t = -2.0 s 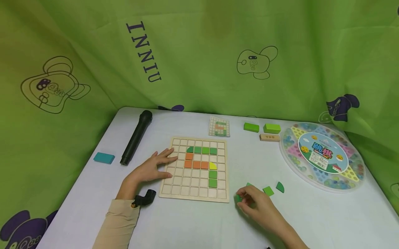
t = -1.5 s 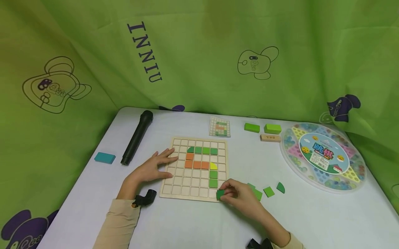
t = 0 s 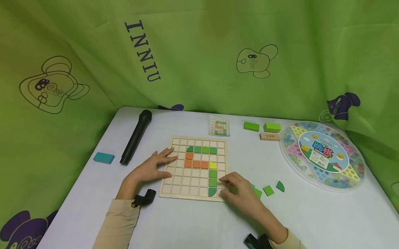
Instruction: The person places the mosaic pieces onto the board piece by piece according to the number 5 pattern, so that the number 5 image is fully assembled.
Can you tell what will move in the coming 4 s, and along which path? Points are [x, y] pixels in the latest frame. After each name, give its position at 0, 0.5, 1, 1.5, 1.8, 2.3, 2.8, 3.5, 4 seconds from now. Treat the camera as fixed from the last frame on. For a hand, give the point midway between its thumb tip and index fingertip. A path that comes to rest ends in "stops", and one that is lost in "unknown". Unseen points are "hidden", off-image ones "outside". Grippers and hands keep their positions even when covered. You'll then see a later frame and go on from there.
mint green square tile: [252, 187] [250, 187] [241, 186] [205, 192] stops
lime green square tile: [258, 193] [258, 193] [258, 193] [258, 193] [258, 193] [257, 193] [257, 193] [251, 190] [215, 188]
right hand: [220, 188] [249, 188] [240, 189] [204, 193] [201, 193] [224, 189] [255, 194] [251, 193] [214, 190]

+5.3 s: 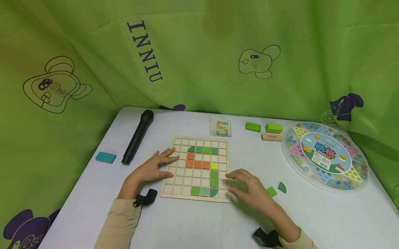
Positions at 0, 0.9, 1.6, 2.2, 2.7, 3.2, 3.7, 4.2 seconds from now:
dark green quarter-circle tile: [282, 187] [281, 188] [279, 189] [279, 188] [268, 186] [235, 188] [196, 190] [187, 190]
right hand: [227, 184] [277, 187] [278, 191] [280, 190] [271, 186] [238, 190] [198, 192] [188, 192]

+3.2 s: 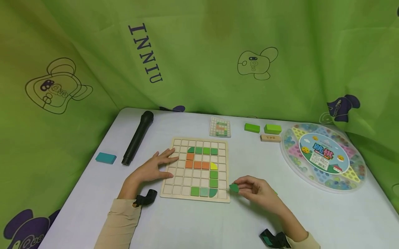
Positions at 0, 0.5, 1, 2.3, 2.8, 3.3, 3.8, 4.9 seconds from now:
dark green quarter-circle tile: [234, 188] [196, 190] [187, 190] stops
lime green square tile: [272, 193] [272, 193] [272, 193] [272, 193] [272, 193] [272, 193] [267, 190] [191, 182]
right hand: [237, 189] [197, 192] [188, 192] [213, 187] [265, 188] [272, 193] [267, 191] [189, 183]

